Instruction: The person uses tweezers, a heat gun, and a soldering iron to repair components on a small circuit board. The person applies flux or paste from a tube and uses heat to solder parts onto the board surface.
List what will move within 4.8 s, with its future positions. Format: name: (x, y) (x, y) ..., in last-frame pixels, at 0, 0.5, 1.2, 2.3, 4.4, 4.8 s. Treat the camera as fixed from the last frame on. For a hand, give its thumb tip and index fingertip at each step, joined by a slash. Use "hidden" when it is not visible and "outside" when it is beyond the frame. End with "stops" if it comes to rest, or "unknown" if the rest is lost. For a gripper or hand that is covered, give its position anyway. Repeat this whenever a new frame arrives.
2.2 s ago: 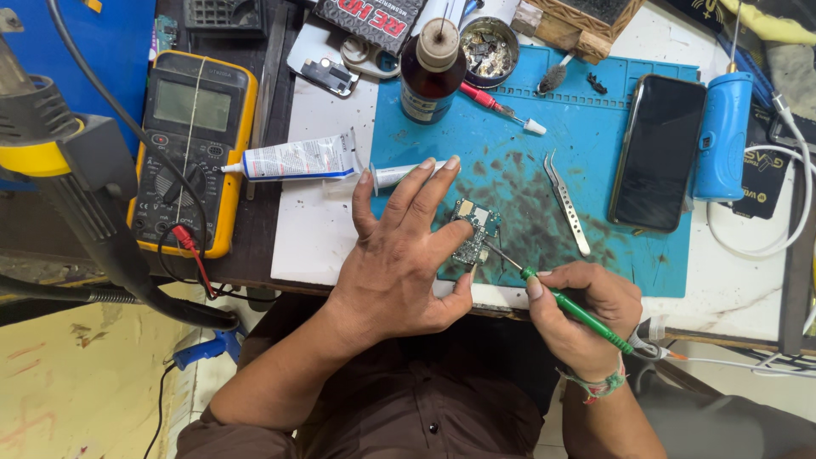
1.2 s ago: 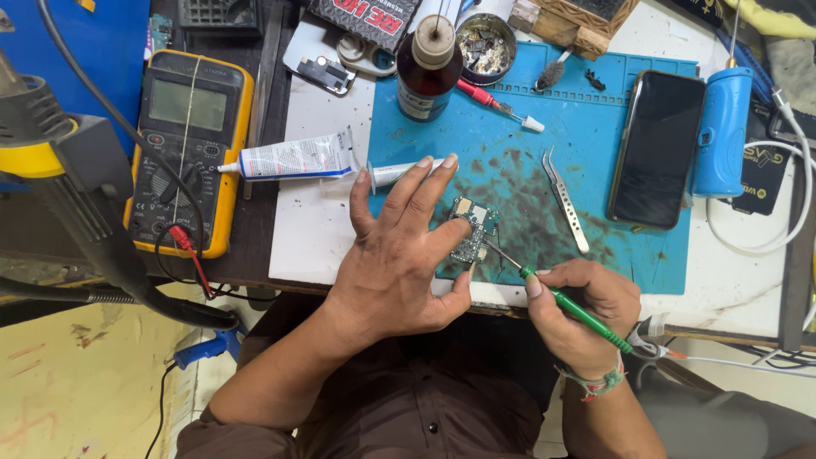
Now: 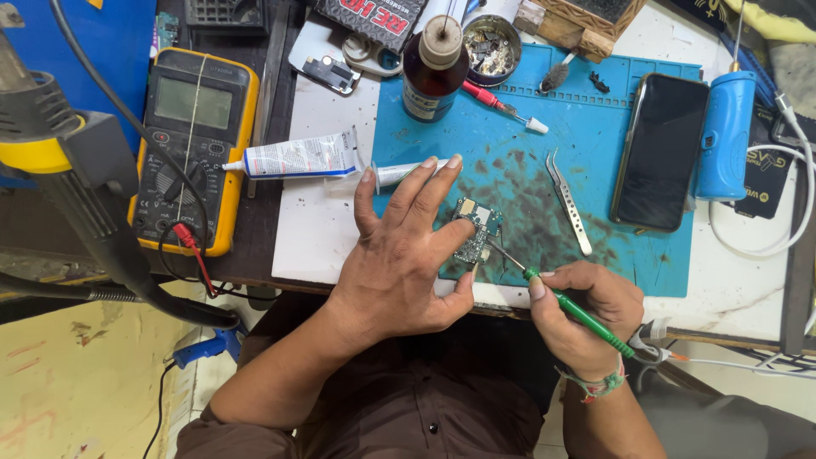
left hand: (469, 279)/(465, 233) (469, 280)/(463, 234) (470, 280)/(465, 234) (468, 279)/(463, 233) (467, 271)/(463, 231) (473, 273)/(461, 217)

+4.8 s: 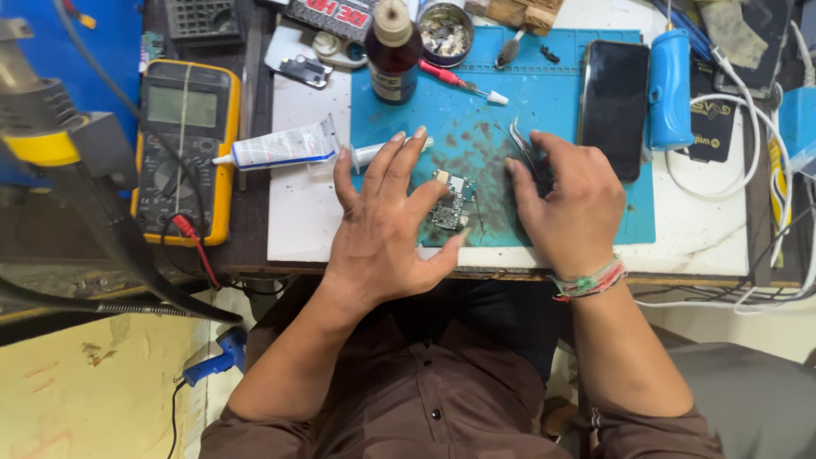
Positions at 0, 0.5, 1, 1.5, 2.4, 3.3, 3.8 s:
curved metal tweezers: (529, 156) (549, 184) (547, 191) (541, 176) stops
right hand: (517, 163)/(535, 138) (565, 181)/(569, 149) (522, 190)/(523, 172) (519, 184)/(522, 169) stops

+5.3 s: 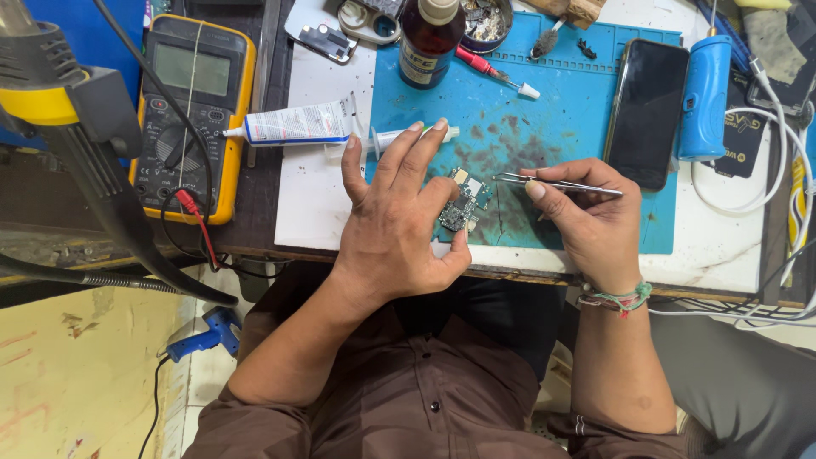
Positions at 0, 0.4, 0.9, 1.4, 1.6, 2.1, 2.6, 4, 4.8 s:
curved metal tweezers: (561, 185) (562, 186) (627, 157) (640, 159) (619, 206) (566, 223) (576, 225) (520, 290) (589, 236)
black and yellow heat gun: (45, 110) (45, 110) (45, 110) (45, 110) (45, 110) (45, 110) (22, 93) (362, 201) (421, 123)
left hand: (460, 236)/(449, 196) (460, 236)/(448, 199) (459, 237)/(447, 200) (460, 238)/(446, 200) (460, 236)/(450, 200) (166, 279)/(106, 266) (113, 216)/(86, 206) (273, 361)/(284, 277) (445, 17)/(434, 56)
right hand: (535, 187)/(542, 177) (535, 188)/(542, 178) (658, 165)/(646, 169) (667, 172)/(655, 177) (599, 195)/(605, 191) (543, 214)/(555, 207) (551, 217)/(562, 205) (508, 320)/(506, 307) (566, 220)/(578, 208)

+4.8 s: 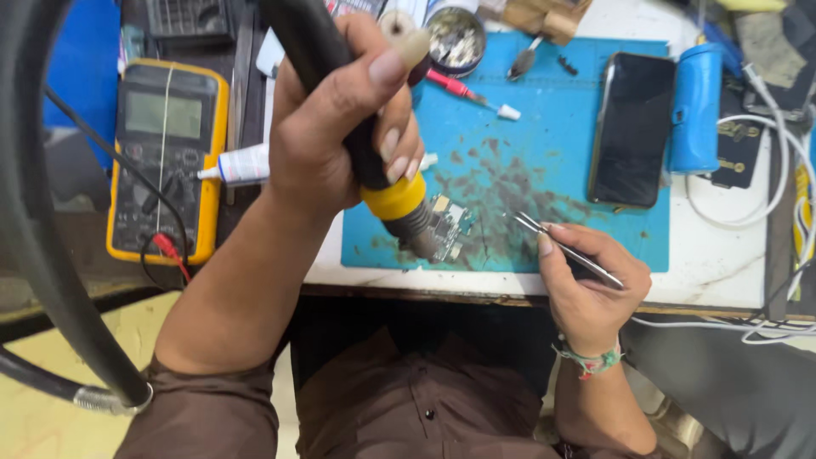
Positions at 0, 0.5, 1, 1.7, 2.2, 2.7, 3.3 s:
curved metal tweezers: (570, 252) (561, 254) (560, 252) (518, 273) (506, 271) stops
black and yellow heat gun: (377, 159) (385, 166) (386, 165) (388, 162) (391, 164) (396, 168) (396, 170)
left hand: (385, 60)/(380, 97) (395, 67)/(412, 94) (401, 69)/(417, 100) (393, 66)/(397, 118) (407, 73)/(414, 101) (416, 82)/(401, 106) (422, 86)/(414, 111)
right hand: (547, 236)/(558, 225) (541, 238)/(549, 228) (540, 239)/(548, 229) (500, 264)/(502, 253) (490, 263)/(490, 252) stops

